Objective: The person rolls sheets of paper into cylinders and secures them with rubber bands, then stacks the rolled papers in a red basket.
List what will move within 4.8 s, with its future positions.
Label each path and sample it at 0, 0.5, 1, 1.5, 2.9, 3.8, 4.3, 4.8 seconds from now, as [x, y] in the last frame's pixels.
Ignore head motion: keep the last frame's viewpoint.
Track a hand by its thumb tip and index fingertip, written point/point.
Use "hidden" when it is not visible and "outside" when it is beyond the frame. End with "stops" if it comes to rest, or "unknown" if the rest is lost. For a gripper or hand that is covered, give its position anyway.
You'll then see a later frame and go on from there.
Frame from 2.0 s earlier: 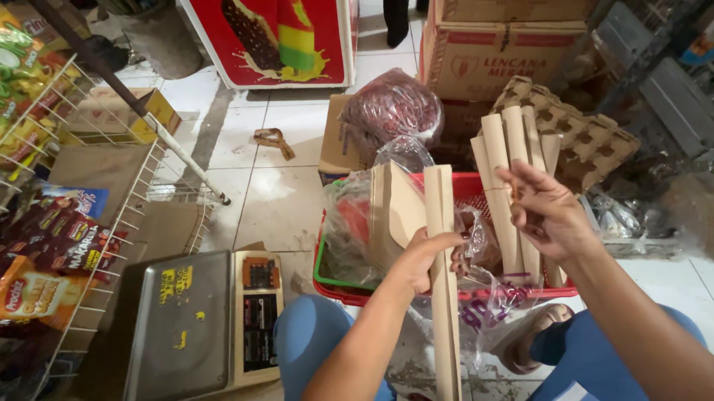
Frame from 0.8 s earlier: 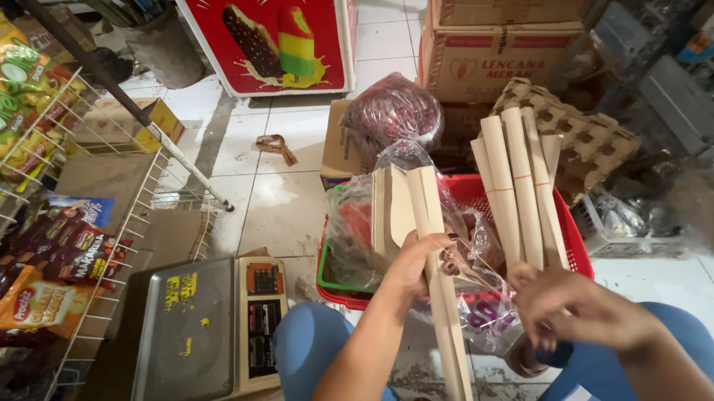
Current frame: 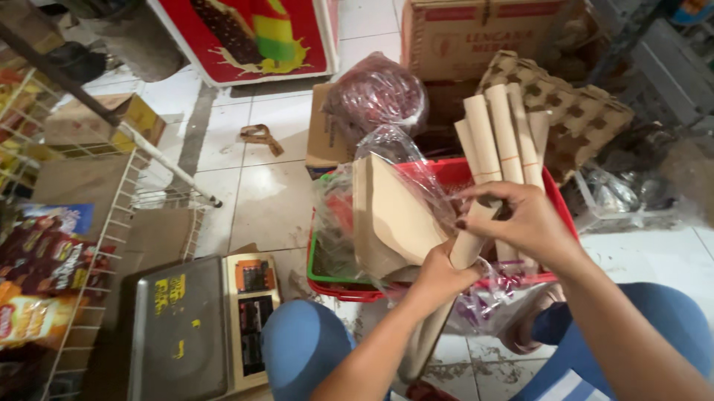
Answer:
rolled brown paper bundle: [446, 287] [480, 256] [491, 223] [487, 227] [533, 146] [536, 159] stops
orange rubber band: hidden hidden [503, 200] [487, 226] [531, 142] [535, 153] stops
left hand: [480, 268]/[477, 255] [492, 279]/[488, 242] [492, 272]/[490, 256] [489, 275]/[487, 265] [409, 204]/[416, 197] [393, 211]/[392, 199] [399, 221]/[403, 216] [412, 232]/[412, 234]
right hand: [471, 223]/[468, 196] [502, 192]/[507, 171] [498, 238]/[478, 202] [499, 220]/[490, 202] [521, 181]/[546, 143] [504, 203]/[522, 171] [430, 262]/[417, 256] [431, 246]/[434, 246]

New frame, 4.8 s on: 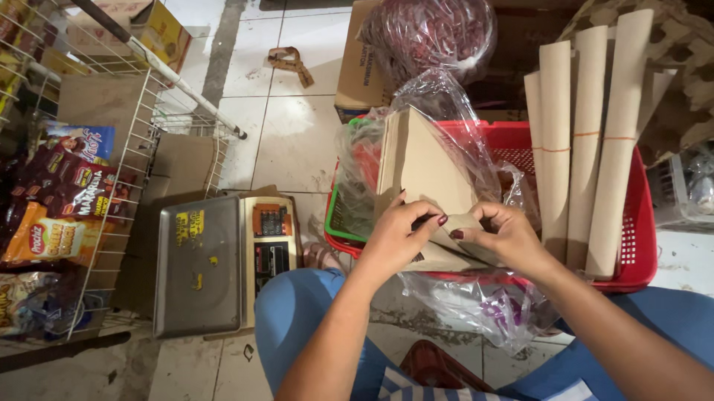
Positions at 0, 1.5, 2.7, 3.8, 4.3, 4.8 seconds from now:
left hand: [439, 220]/[439, 221] [441, 217]/[441, 212] [443, 213]/[441, 212] [442, 212]/[440, 213] [448, 216]/[446, 217] [449, 208]/[445, 205]
right hand: [460, 233]/[464, 233] [469, 226]/[465, 226] [475, 224]/[470, 220] [463, 241]/[459, 239] [460, 243]/[470, 243] [465, 226]/[468, 229]

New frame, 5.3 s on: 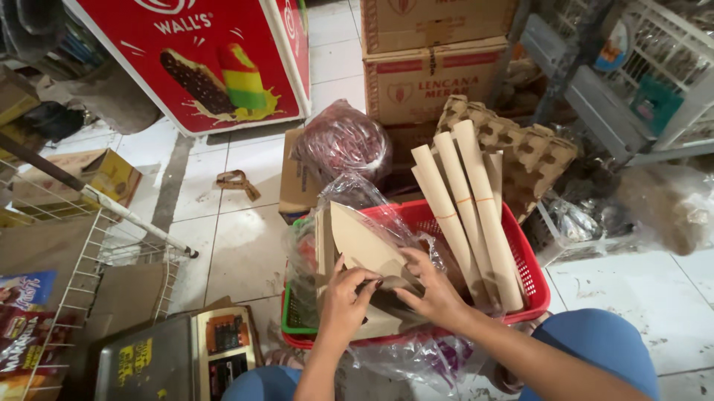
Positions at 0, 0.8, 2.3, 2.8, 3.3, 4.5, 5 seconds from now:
bunch of brown paper sheets: [374, 251] [342, 269] [372, 267] [377, 256] [378, 251] [354, 253] [357, 249]
left hand: [376, 281]/[375, 279] [355, 310]/[320, 298] [274, 284]/[281, 278] [294, 280]/[300, 281] [319, 268]/[311, 251] [358, 288]/[328, 264] [361, 288]/[328, 263]
right hand: [398, 293]/[404, 250] [426, 272]/[414, 262] [445, 244]/[478, 192] [405, 328]/[387, 313] [403, 288]/[397, 279] [389, 288]/[389, 294] [389, 284]/[387, 284]

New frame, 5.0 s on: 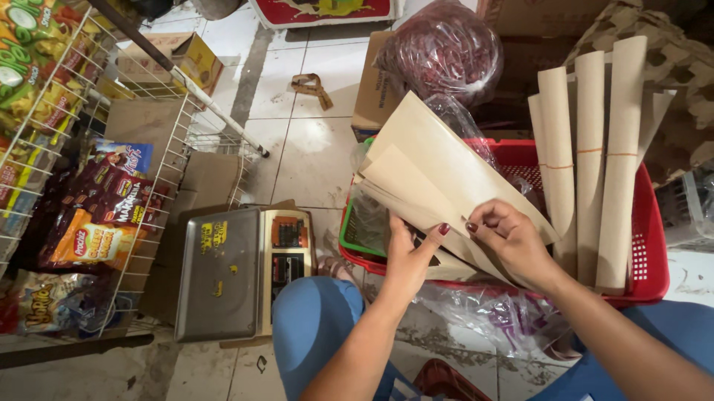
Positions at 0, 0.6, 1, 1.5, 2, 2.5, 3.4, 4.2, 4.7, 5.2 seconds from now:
bunch of brown paper sheets: [446, 184] [449, 190] [448, 185] [447, 188] [456, 179] [407, 194] [521, 206] [481, 120] [410, 226] [416, 250]
left hand: [445, 227]/[410, 192] [447, 230]/[412, 194] [446, 230]/[411, 194] [447, 233]/[407, 193] [451, 231]/[409, 192] [390, 217]/[380, 192] [423, 237]/[414, 227] [416, 174]/[318, 130] [361, 307]/[361, 307] [338, 269]/[315, 232]
right hand: [474, 229]/[470, 229] [469, 235]/[462, 235] [473, 231]/[466, 229] [468, 228]/[462, 232] [470, 248]/[462, 236] [528, 263]/[510, 250] [585, 204]/[578, 200] [624, 212]/[622, 197] [484, 283]/[457, 273] [487, 252]/[477, 248]

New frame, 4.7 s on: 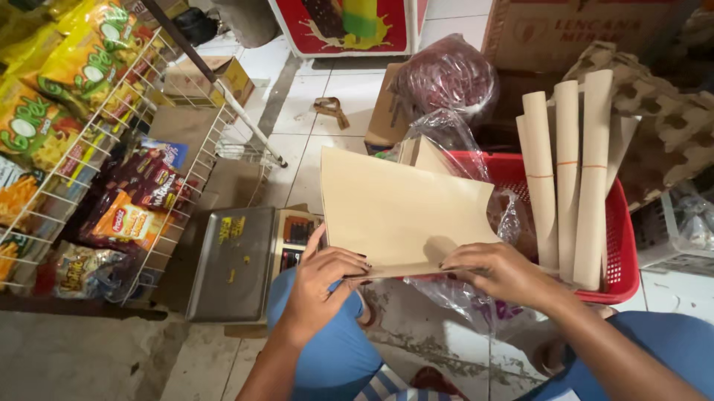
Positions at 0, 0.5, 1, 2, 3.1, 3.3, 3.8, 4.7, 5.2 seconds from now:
bunch of brown paper sheets: [404, 217] [408, 236] [413, 235] [418, 259] [421, 245] [416, 243] [419, 250] [433, 232] [429, 198]
left hand: [356, 278]/[356, 277] [340, 240]/[323, 207] [322, 227]/[317, 203] [403, 293]/[395, 277] [413, 282]/[395, 272] [412, 286]/[391, 273] [414, 268]/[382, 264] [432, 238]/[417, 195] [438, 214]/[439, 177]
right hand: [468, 277]/[445, 266] [472, 249]/[464, 246] [437, 288]/[432, 250] [448, 296]/[443, 274] [450, 284]/[447, 271] [451, 291]/[442, 274] [459, 263]/[457, 265] [449, 261]/[443, 228] [452, 225]/[439, 210]

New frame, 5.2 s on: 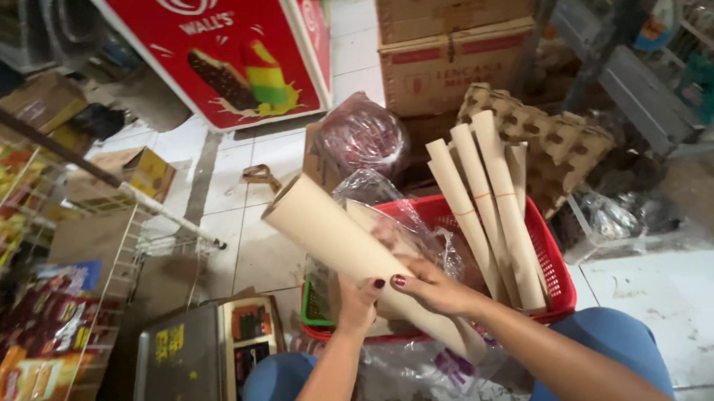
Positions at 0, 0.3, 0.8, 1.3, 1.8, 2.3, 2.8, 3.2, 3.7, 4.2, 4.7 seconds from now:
bunch of brown paper sheets: [366, 262] [363, 251] [354, 249] [365, 262] [372, 263] [364, 265] [353, 260] [353, 253] [356, 246] [352, 253] [355, 283]
left hand: [377, 280]/[370, 237] [371, 247]/[363, 228] [340, 235]/[340, 224] [346, 236]/[341, 223] [360, 241]/[358, 227] [353, 238]/[353, 227] [351, 239]/[347, 228] [361, 242]/[353, 228] [364, 242]/[363, 233] [357, 255]/[346, 234] [384, 292]/[370, 271]
right hand: [395, 282]/[380, 268] [385, 303]/[388, 269] [384, 287]/[396, 233] [388, 316]/[391, 267] [402, 329]/[407, 275] [398, 333]/[399, 283] [411, 328]/[415, 282] [415, 326]/[423, 285] [409, 308]/[414, 271] [409, 317]/[412, 273] [404, 316]/[399, 276]

